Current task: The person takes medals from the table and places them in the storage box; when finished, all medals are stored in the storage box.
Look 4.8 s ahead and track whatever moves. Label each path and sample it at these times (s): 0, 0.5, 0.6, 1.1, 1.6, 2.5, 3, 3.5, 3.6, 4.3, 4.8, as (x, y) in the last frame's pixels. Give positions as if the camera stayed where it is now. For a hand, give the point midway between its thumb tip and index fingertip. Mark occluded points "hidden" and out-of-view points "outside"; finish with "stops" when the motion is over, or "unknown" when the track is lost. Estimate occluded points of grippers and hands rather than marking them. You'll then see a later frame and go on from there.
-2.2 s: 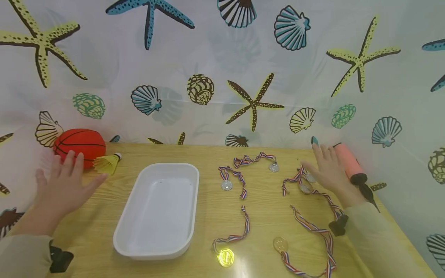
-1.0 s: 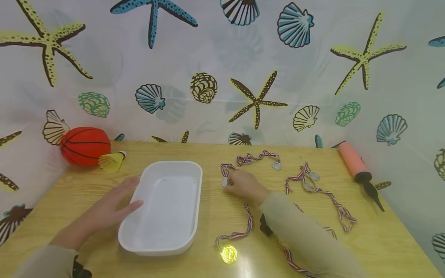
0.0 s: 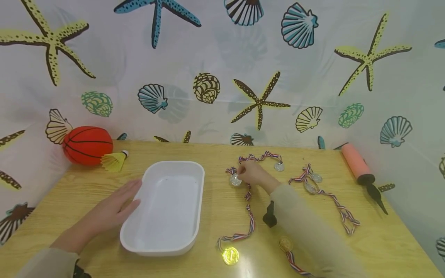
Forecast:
silver medal with striped ribbon: (235, 179) (239, 138) (235, 125) (187, 112) (161, 158) (162, 185) stops
right hand: (225, 172) (228, 134) (225, 123) (181, 112) (158, 153) (161, 180) (163, 183) (162, 154) (167, 146) (261, 138) (265, 159)

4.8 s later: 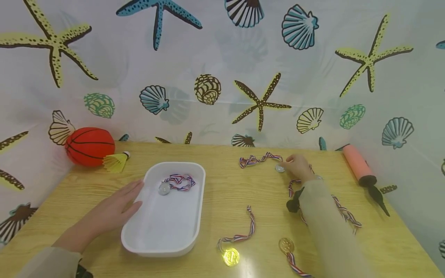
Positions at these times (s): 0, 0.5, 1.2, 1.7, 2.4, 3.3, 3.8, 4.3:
silver medal with striped ribbon: (280, 168) (279, 167) (277, 170) (276, 142) (242, 110) (190, 149) (189, 173) (185, 187)
right hand: (266, 160) (263, 165) (264, 169) (262, 142) (234, 111) (185, 146) (183, 168) (180, 176)

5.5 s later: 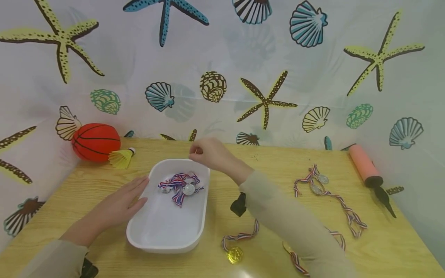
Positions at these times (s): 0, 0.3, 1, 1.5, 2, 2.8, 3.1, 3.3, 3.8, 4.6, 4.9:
gold medal with striped ribbon: (235, 255) (235, 255) (235, 255) (234, 252) (233, 251) (242, 227) (239, 195) (226, 175) (173, 161) (162, 208) (160, 216)
right hand: (183, 155) (196, 163) (226, 226) (223, 244) (224, 238) (232, 214) (230, 186) (220, 168) (173, 156) (161, 197) (160, 204)

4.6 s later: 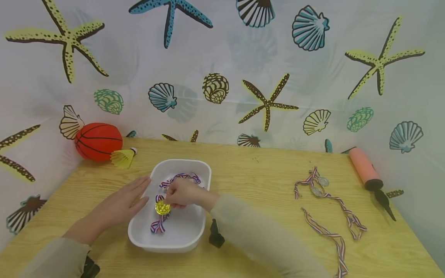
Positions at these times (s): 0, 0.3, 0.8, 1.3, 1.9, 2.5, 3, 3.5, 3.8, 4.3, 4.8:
silver medal with striped ribbon: (323, 181) (323, 181) (323, 181) (323, 181) (323, 181) (323, 181) (323, 181) (322, 180) (322, 179) (324, 167) (314, 137)
right hand: (162, 197) (161, 203) (164, 198) (163, 194) (203, 157) (290, 153) (304, 169) (300, 174) (300, 175) (306, 164) (297, 137)

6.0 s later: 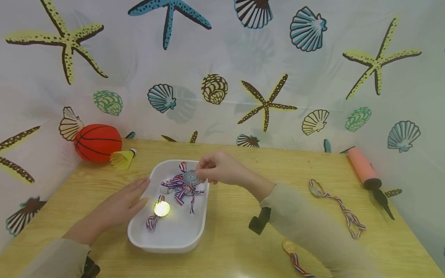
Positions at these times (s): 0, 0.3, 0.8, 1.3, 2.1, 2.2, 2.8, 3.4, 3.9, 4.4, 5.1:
silver medal with striped ribbon: (192, 178) (186, 192) (183, 205) stops
right hand: (188, 172) (181, 185) (178, 193) (179, 194) (175, 187) (174, 182) (229, 153) (289, 167) (294, 183) (294, 186) (297, 185)

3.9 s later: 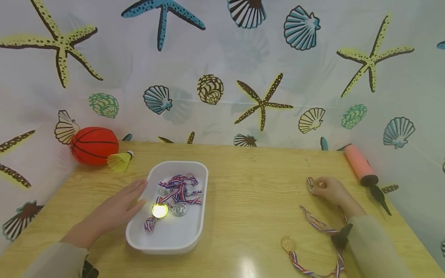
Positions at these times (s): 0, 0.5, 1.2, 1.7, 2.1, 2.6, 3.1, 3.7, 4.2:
silver medal with long striped ribbon: (311, 185) (311, 187) (310, 188) (306, 156) (276, 122) (212, 123) (164, 182) (163, 228) (157, 242)
right hand: (291, 181) (292, 184) (294, 183) (291, 154) (265, 124) (212, 124) (169, 174) (164, 215) (160, 226)

